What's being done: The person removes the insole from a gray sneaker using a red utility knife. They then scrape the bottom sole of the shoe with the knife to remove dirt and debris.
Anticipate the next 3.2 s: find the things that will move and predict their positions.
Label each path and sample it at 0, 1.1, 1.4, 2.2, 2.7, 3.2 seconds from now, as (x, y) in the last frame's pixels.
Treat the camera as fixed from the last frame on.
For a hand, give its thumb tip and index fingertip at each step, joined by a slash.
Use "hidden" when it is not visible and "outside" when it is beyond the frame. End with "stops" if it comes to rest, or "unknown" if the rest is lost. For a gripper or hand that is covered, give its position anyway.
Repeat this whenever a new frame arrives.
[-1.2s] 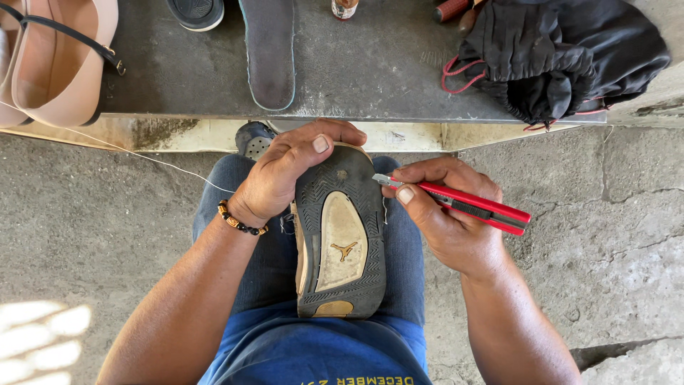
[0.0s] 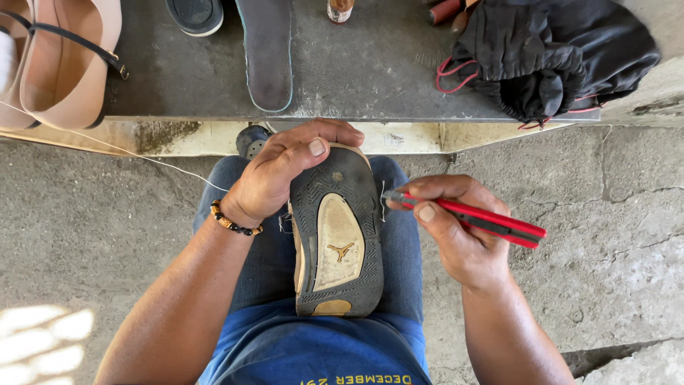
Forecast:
gray sneaker with tan sole patches: (337, 233) (309, 232) (314, 229) stops
red utility knife: (466, 217) (385, 211) (387, 210) stops
left hand: (325, 146)/(358, 140) (322, 143)/(314, 150) (340, 163)/(336, 166) (331, 168)/(328, 172) (338, 164)/(326, 171) (316, 150)/(320, 156)
right hand: (418, 210)/(413, 198) (357, 220)/(340, 217) (357, 218)/(341, 216) (361, 212)/(343, 210) stops

